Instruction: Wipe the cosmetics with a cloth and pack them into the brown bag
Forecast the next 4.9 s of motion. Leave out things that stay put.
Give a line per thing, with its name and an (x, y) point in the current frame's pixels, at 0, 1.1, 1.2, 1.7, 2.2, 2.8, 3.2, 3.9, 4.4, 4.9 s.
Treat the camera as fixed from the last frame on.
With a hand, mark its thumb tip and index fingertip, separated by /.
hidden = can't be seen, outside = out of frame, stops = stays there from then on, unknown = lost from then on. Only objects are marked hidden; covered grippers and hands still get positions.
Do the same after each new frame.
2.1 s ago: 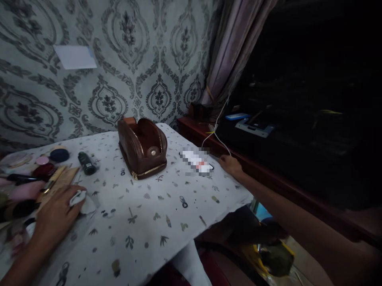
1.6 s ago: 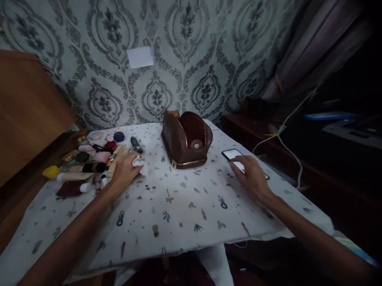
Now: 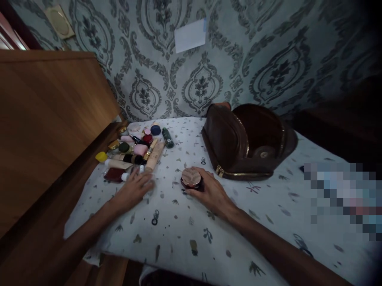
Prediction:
white wiping cloth: (147, 181) (180, 188) (181, 191) (190, 196) (191, 181) (185, 187) (195, 197) (182, 191) (190, 188) (190, 189)
red jar with rose-gold lid: (192, 179) (193, 179) (193, 179) (192, 181) (193, 184) (196, 189) (200, 186) (194, 184) (197, 181) (195, 175)
left hand: (139, 187)/(154, 184) (181, 195)/(184, 174) (175, 191)/(182, 175) (185, 198)/(193, 195) (190, 167)/(194, 166) (186, 190)/(186, 178) (185, 191)/(197, 186) (172, 187)/(182, 184) (182, 185)/(189, 184) (179, 186)/(190, 189)
right hand: (187, 188)/(189, 169) (188, 189)/(189, 171) (188, 190)/(189, 169) (192, 191)/(192, 177) (189, 194)/(190, 170) (186, 199)/(185, 170) (190, 195)/(191, 175) (191, 192)/(188, 170) (195, 187)/(190, 170) (199, 177)/(198, 168)

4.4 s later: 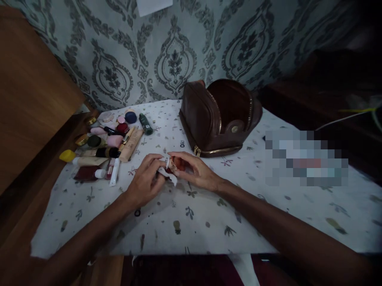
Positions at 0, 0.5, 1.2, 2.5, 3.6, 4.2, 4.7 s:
white wiping cloth: (168, 172) (169, 174) (162, 166) hidden (171, 168) (161, 163) (169, 166)
left hand: (160, 171)/(167, 168) (158, 173)/(169, 173) (158, 168)/(165, 158) (167, 170)/(180, 155) (166, 170)/(174, 167) (158, 163)/(162, 159) (163, 171)/(170, 167)
right hand: (173, 171)/(167, 154) (176, 160)/(175, 151) (176, 169)/(171, 152) (175, 167)/(172, 148) (176, 161)/(172, 156) (172, 174)/(166, 156) (173, 164)/(173, 158)

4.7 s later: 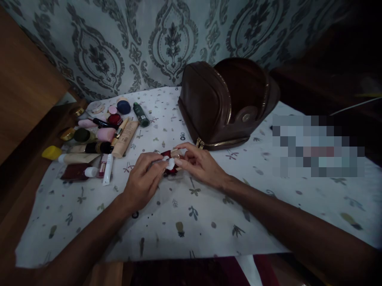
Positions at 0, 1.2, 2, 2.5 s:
white wiping cloth: (169, 163) (170, 166) (154, 160) (160, 168)
left hand: (162, 169)/(171, 164) (164, 166)/(169, 165) (153, 164)/(154, 150) (158, 166)/(162, 162)
right hand: (173, 160)/(173, 153) (177, 149)/(186, 162) (176, 173)/(169, 152) (174, 172)/(170, 151)

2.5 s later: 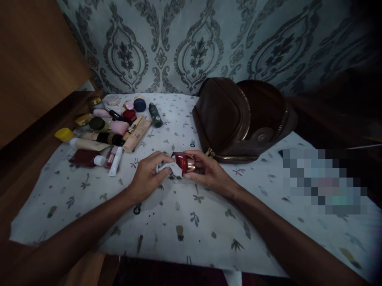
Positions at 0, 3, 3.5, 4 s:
red jar with rose-gold lid: (184, 163) (180, 184) (186, 183) (187, 169)
right hand: (184, 176)/(182, 154) (173, 204)/(176, 162) (177, 208)/(178, 155) (181, 189)/(192, 143)

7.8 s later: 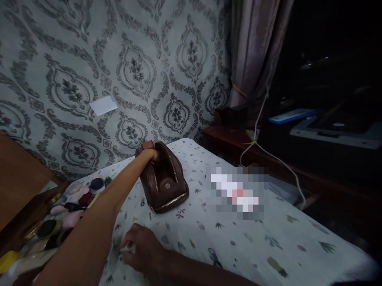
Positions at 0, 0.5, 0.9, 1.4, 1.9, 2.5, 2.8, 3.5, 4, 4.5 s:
white wiping cloth: (115, 250) (115, 250) (115, 250) (115, 245) (118, 244) (109, 246) (108, 250) (108, 245) (123, 253) (121, 235)
frosted jar with gold lid: (32, 231) (32, 231) (32, 231) (32, 231) (32, 231) (31, 229) (31, 227) (57, 229) (114, 231) (121, 234)
right hand: (122, 259)/(119, 251) (123, 258)/(120, 251) (125, 252)/(120, 251) (124, 247)/(119, 250) (122, 248)/(119, 254) (89, 251)/(93, 239) (92, 251)/(95, 237) (92, 242)/(100, 218) (104, 247)/(118, 220) (113, 253)/(119, 226)

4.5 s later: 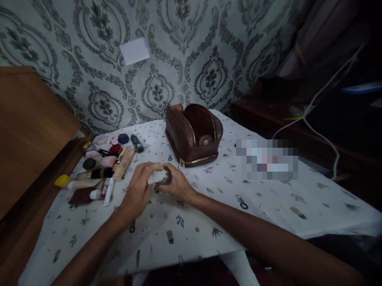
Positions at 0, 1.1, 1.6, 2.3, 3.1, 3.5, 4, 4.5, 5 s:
white wiping cloth: (156, 178) (149, 191) (152, 182) (153, 197) (151, 199) (145, 198) (156, 191) (151, 189) (147, 189)
frosted jar with gold lid: (162, 175) (159, 179) (161, 177) (158, 179) (154, 184) (152, 187) (156, 180) (159, 178) (155, 188)
left hand: (151, 179)/(160, 165) (154, 166)/(157, 168) (159, 182)/(155, 174) (159, 190)/(151, 195) (149, 175)/(148, 181) (143, 172)/(147, 176) (158, 194)/(151, 170) (150, 185)/(150, 184) (146, 178)/(144, 186)
right hand: (156, 187)/(158, 170) (155, 191)/(154, 170) (156, 188)/(157, 172) (157, 188)/(156, 165) (159, 192)/(145, 183) (156, 195)/(147, 177) (156, 193)/(153, 173) (157, 189)/(154, 170) (153, 196)/(147, 174)

